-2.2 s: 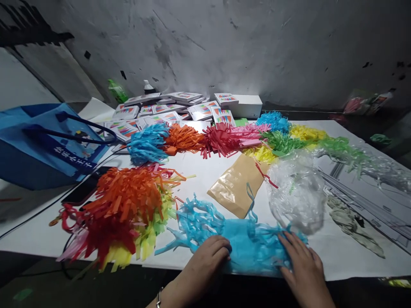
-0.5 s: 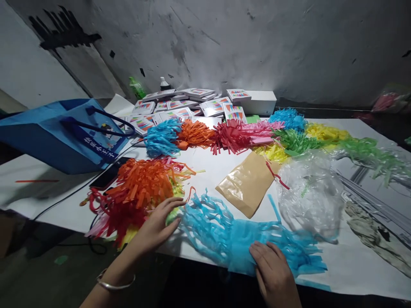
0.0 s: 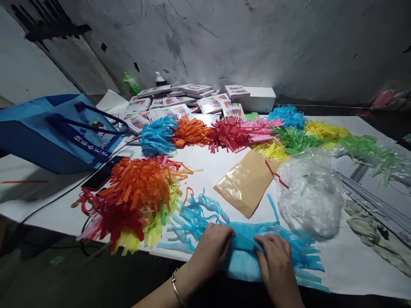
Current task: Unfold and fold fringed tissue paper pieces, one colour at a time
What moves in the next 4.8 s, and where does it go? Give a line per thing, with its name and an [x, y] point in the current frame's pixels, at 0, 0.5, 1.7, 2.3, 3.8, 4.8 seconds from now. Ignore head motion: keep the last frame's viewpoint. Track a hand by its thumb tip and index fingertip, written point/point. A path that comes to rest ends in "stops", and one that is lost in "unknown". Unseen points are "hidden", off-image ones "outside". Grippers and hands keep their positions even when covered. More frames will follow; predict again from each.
light blue fringed tissue paper: [244, 237] [238, 233] [238, 237] [238, 244] [244, 243] [229, 226]
light blue fringed tissue paper: [243, 265] [243, 265] [243, 265] [243, 265] [243, 265] [284, 246]
left hand: [229, 236]/[234, 238] [227, 226]/[231, 229] [230, 229]/[226, 235] [231, 246]/[234, 249] [232, 239]/[234, 244] [228, 234]/[236, 225]
right hand: [262, 245]/[254, 239] [250, 245]/[242, 239] [246, 239]/[244, 235] [252, 255]/[243, 248] [258, 245]/[253, 251] [330, 237]/[325, 231]

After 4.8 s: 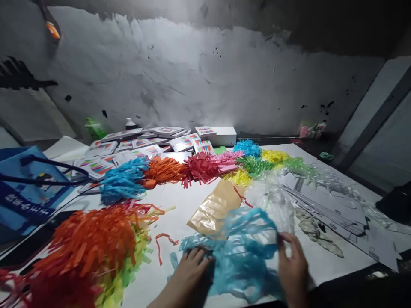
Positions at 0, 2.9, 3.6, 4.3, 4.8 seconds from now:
light blue fringed tissue paper: [207, 264] [259, 277] outside outside outside
light blue fringed tissue paper: [243, 255] [197, 249] stops
left hand: [206, 275]/[213, 261] [266, 260]/[264, 264] [238, 296]/[241, 298] [231, 305]/outside outside
right hand: [279, 239]/[278, 237] [265, 272]/[259, 267] outside outside unknown

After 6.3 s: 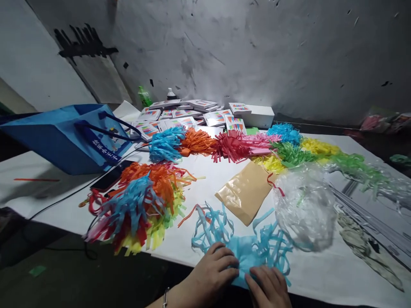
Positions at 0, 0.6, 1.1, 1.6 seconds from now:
light blue fringed tissue paper: [244, 255] [241, 250] [248, 262] [242, 265]
left hand: [234, 275]/[242, 277] [231, 243]/[230, 248] [236, 265]/[241, 265] [234, 254]/[230, 260]
right hand: [256, 282]/[244, 276] [253, 247]/[251, 237] unknown

